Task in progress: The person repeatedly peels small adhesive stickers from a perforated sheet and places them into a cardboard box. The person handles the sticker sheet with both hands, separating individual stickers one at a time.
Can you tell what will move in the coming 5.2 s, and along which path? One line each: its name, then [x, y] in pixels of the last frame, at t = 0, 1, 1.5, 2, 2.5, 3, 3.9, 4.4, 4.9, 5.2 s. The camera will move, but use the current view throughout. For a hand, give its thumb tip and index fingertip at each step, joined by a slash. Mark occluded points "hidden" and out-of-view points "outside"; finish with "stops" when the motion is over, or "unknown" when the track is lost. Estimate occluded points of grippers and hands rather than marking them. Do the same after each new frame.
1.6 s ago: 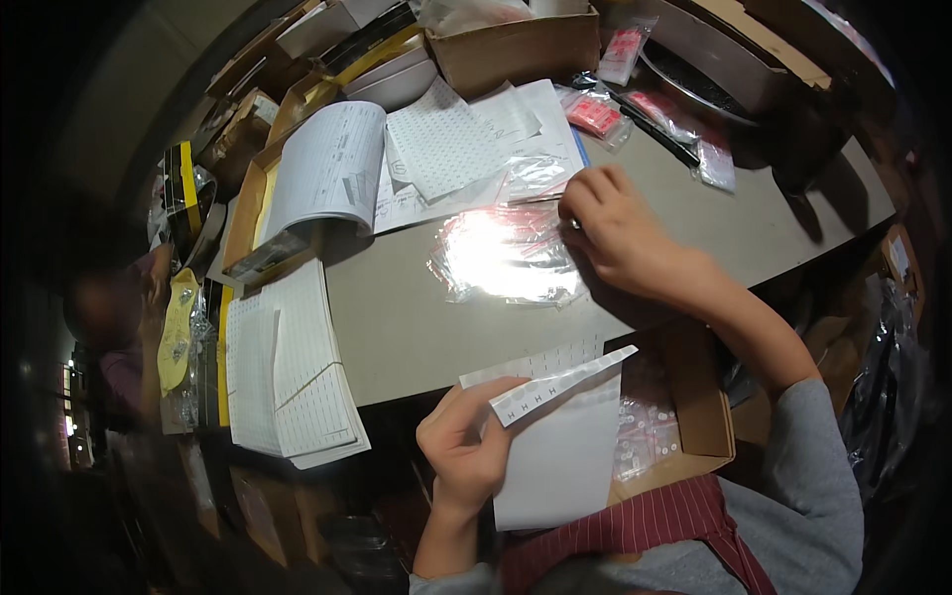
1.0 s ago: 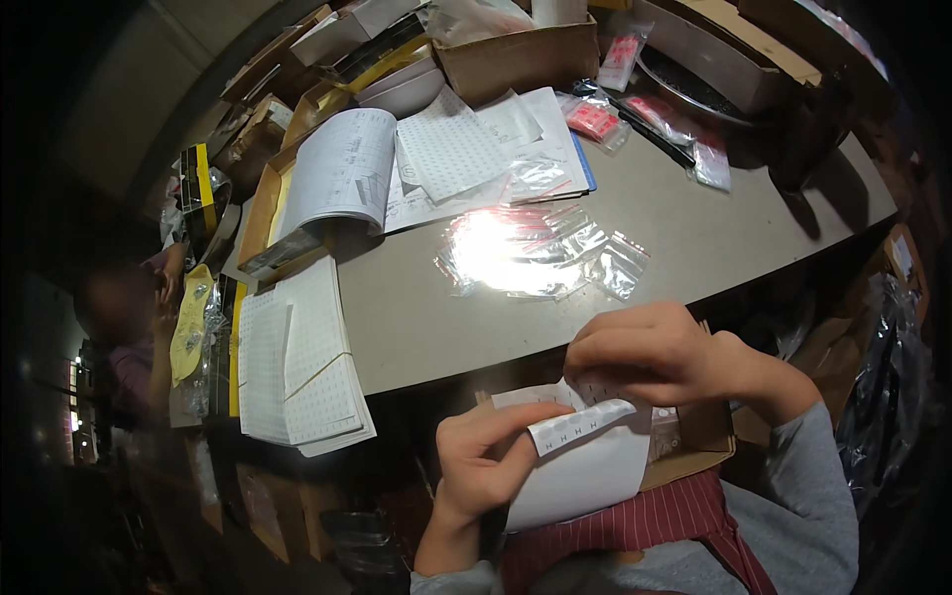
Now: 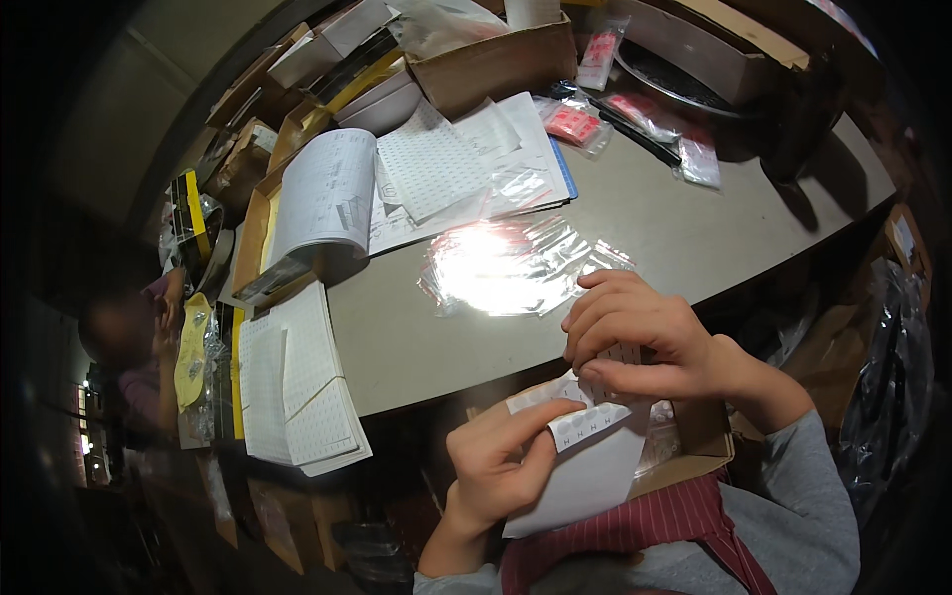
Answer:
white sticker sheet with folded edge: [583, 461] [565, 453] [564, 469] [562, 465] [565, 451] [554, 445] [532, 465] [555, 463] [578, 469] [576, 466]
white sticker sheet with rows of dashes: [543, 394] [573, 375] [559, 397] [512, 394] [518, 384] [559, 363] [516, 389] [537, 370] [552, 368] [549, 374]
left hand: [546, 427]/[571, 403] [521, 421]/[538, 397] [529, 440]/[539, 423] [532, 423]/[547, 405] [533, 412]/[551, 395] [522, 405]/[534, 388] [462, 439]/[472, 412] [503, 414]/[510, 391] [530, 410]/[536, 383] [538, 403]/[537, 387]
right hand: [597, 373]/[591, 367] [642, 314]/[639, 304] [617, 377]/[589, 362] [572, 384]/[560, 368] [570, 365]/[561, 360] [585, 241]/[585, 228] [651, 324]/[659, 317] [613, 406]/[600, 387] [595, 404]/[587, 377] [594, 399]/[588, 376]

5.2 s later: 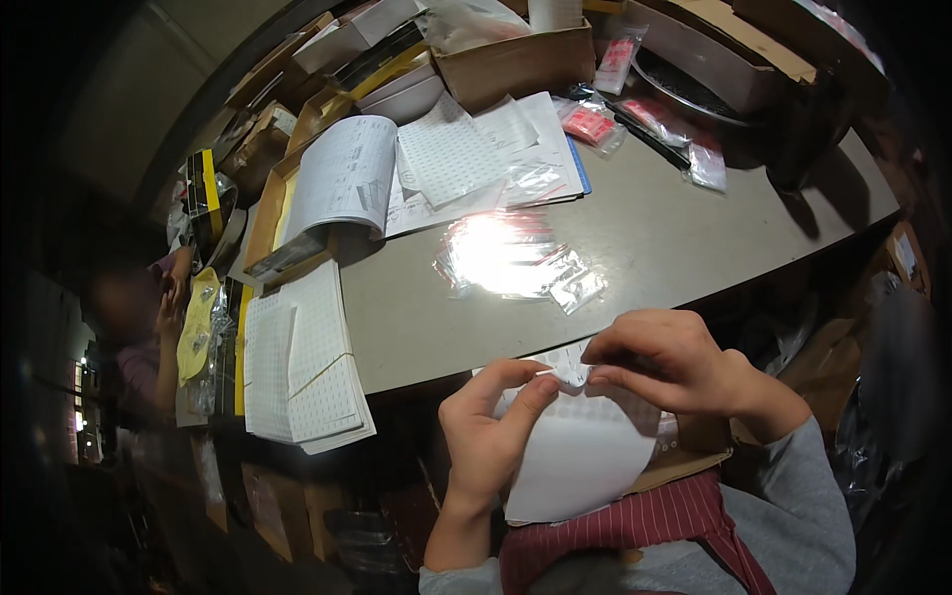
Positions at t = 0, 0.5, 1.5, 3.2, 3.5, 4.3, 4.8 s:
white sticker sheet with folded edge: [580, 449] [580, 445] [536, 424] [518, 393] [518, 400] [551, 414] [561, 402]
white sticker sheet with rows of dashes: [558, 357] [562, 354] hidden [514, 296] [517, 299] hidden hidden
left hand: [545, 384]/[545, 370] [537, 365]/[533, 369] [500, 330]/[495, 338] [470, 320]/[472, 321] [480, 328]/[477, 325] [523, 336]/[518, 342] [533, 334]/[526, 344]
right hand: [600, 383]/[596, 360] [599, 382]/[599, 356] [573, 352]/[532, 317] [600, 224]/[599, 209] [566, 235]/[558, 218] [553, 341]/[548, 313] [558, 338]/[551, 317]

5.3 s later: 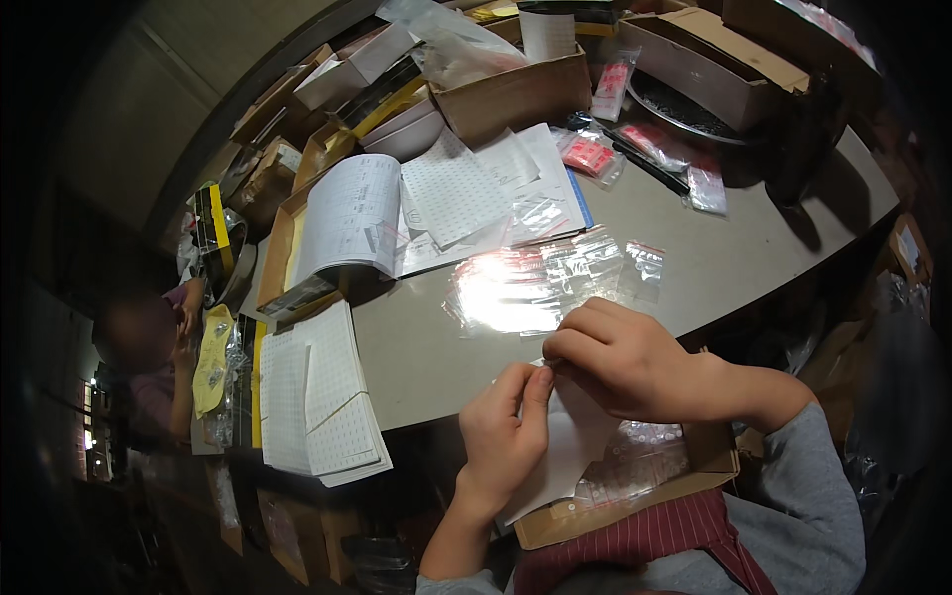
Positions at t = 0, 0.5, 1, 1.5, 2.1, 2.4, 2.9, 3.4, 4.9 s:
white sticker sheet with folded edge: [568, 439] [558, 444] [545, 432] [547, 426] [545, 424] [546, 441] [575, 437] [573, 412] [574, 427]
white sticker sheet with rows of dashes: hidden hidden [561, 350] [557, 346] [529, 370] [530, 392] [552, 383] [561, 367] [566, 382]
left hand: [544, 372]/[541, 379] [521, 365]/[530, 371] [514, 364]/[520, 377] [526, 372]/[524, 371] [524, 408]/[520, 397] [534, 433]/[526, 421] [551, 420]/[545, 409] [553, 408]/[549, 393] [514, 425]/[511, 416]
right hand: [567, 373]/[557, 353] [577, 377]/[551, 367] [576, 265]/[580, 251] [552, 281]/[548, 265] [582, 362]/[552, 343] [566, 377]/[556, 354] [592, 370]/[583, 350] [597, 345]/[593, 340] [667, 329]/[675, 325]

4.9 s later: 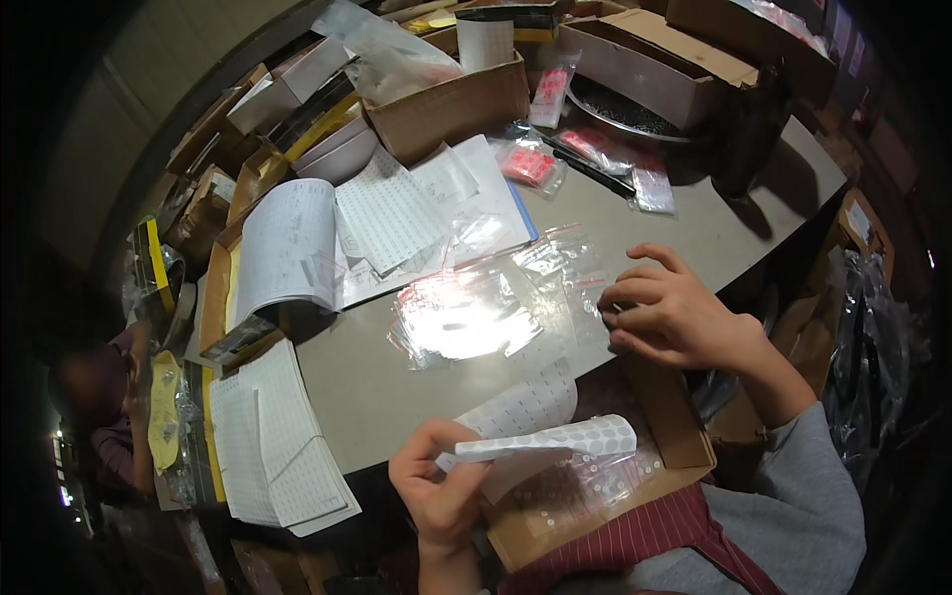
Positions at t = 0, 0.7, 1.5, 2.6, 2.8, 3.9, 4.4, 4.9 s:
white sticker sheet with folded edge: [543, 451] [563, 471] [455, 449] [451, 530] [468, 515] [460, 507] [459, 506] [452, 513]
white sticker sheet with rows of dashes: [528, 406] [537, 420] [555, 389] [502, 457] [512, 461] [503, 414] [503, 421] [500, 422]
left hand: [480, 457]/[476, 447] [494, 473]/[497, 455] [373, 467]/[370, 446] [487, 430]/[489, 410] [488, 424]/[492, 406] [476, 424]/[476, 407] [474, 428]/[472, 415] [466, 429]/[467, 414]
right hand: [624, 336]/[632, 331] [576, 390]/[553, 375] [599, 333]/[590, 312] [510, 411]/[505, 396] [510, 403]/[504, 399] [510, 283]/[504, 272] [493, 231]/[496, 227] [497, 254]/[500, 263]

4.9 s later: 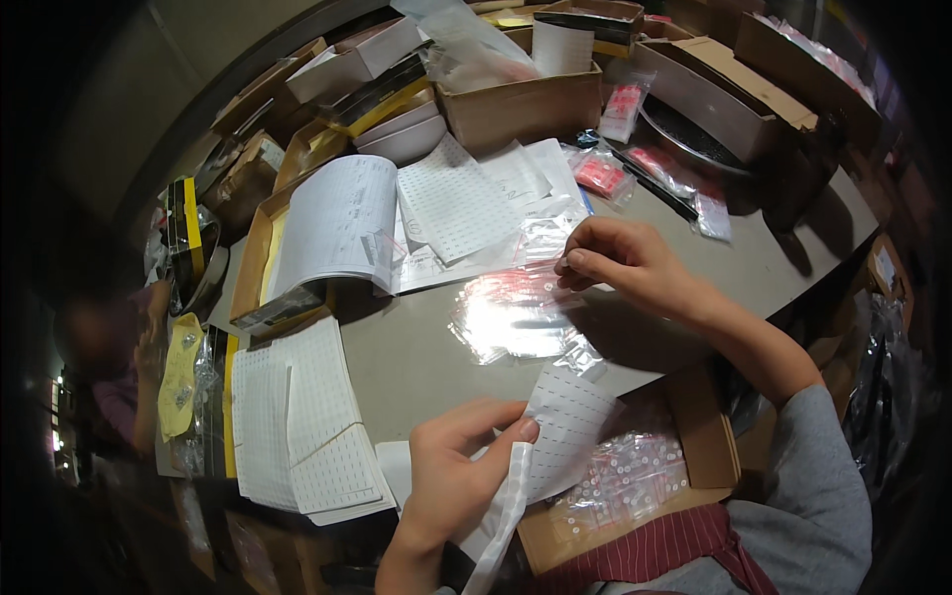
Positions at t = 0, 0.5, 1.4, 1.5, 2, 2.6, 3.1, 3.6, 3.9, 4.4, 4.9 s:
white sticker sheet with folded edge: [503, 513] [499, 523] [461, 539] [460, 541] [464, 551] [462, 561] [521, 534] [545, 506] [535, 501] [519, 515] [542, 497]
white sticker sheet with rows of dashes: [562, 424] [563, 432] [534, 459] [535, 460] [533, 461] [526, 467] [578, 454] [592, 453] [593, 425] [566, 422] [571, 415]
small clear zip bag: [580, 357] [580, 357] [580, 357] [580, 357] [580, 357] [603, 414] [614, 404] hidden hidden hidden hidden
small clear zip bag: hidden [558, 284] [628, 294] [642, 303] [640, 302] [640, 302] [640, 302] [640, 302] [640, 302] [640, 302] hidden
left hand: [528, 428]/[528, 414] [535, 434]/[535, 420] [487, 459]/[489, 443] [489, 456]/[490, 442] [481, 456]/[480, 445] [496, 468]/[497, 447] [568, 438]/[568, 411] [571, 414]/[572, 392] [566, 409]/[565, 389] [545, 421]/[542, 403] [547, 411]/[543, 387]
right hand: [573, 258]/[572, 267] [567, 279]/[566, 267] [653, 313]/[657, 295] [659, 309]/[668, 296] [683, 292]/[698, 295] [648, 442]/[633, 432] [603, 413]/[596, 388] [598, 389]/[594, 377] [592, 330]/[586, 318] [611, 247]/[605, 235] [610, 209]/[611, 209]

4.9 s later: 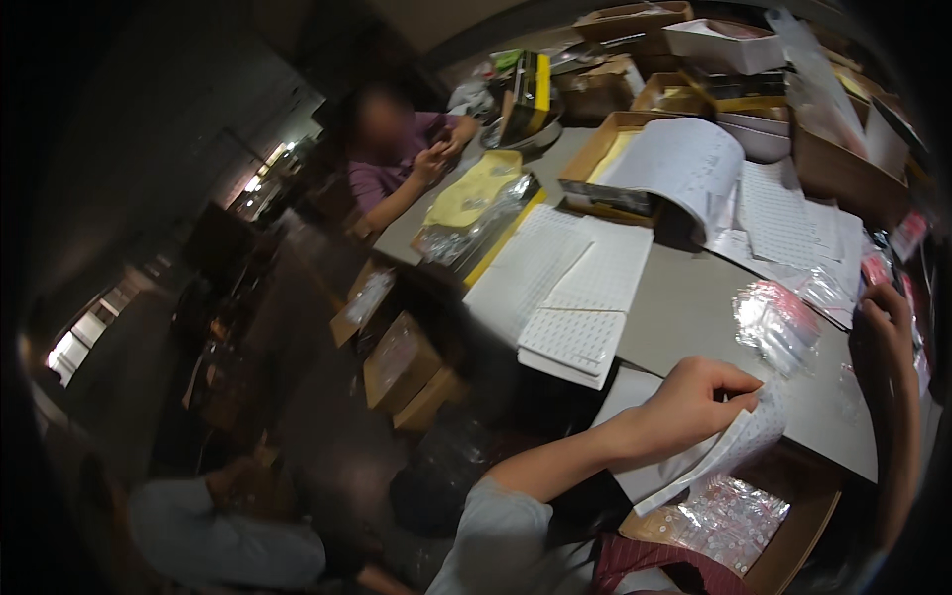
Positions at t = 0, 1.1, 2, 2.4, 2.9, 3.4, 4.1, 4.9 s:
white sticker sheet with folded edge: [692, 469] [652, 474] [652, 468] [648, 465] [662, 470] [665, 481] [664, 462] [662, 451]
white sticker sheet with rows of dashes: [759, 424] [728, 437] [733, 432] [731, 437] [741, 448] [739, 460] [745, 446] [742, 445]
left hand: [750, 406]/[757, 390] [720, 420]/[729, 409] [726, 411]/[735, 401] [720, 407]/[730, 395] [738, 422]/[753, 413] [740, 434]/[758, 417] [740, 425]/[744, 427] [740, 418]/[752, 406]
right hand: [864, 308]/[864, 310] [831, 373]/[837, 361] [802, 358]/[801, 342] [814, 331]/[816, 314] [795, 458]/[800, 424] [781, 424]/[786, 411] [829, 326]/[829, 310] [859, 333]/[854, 340]

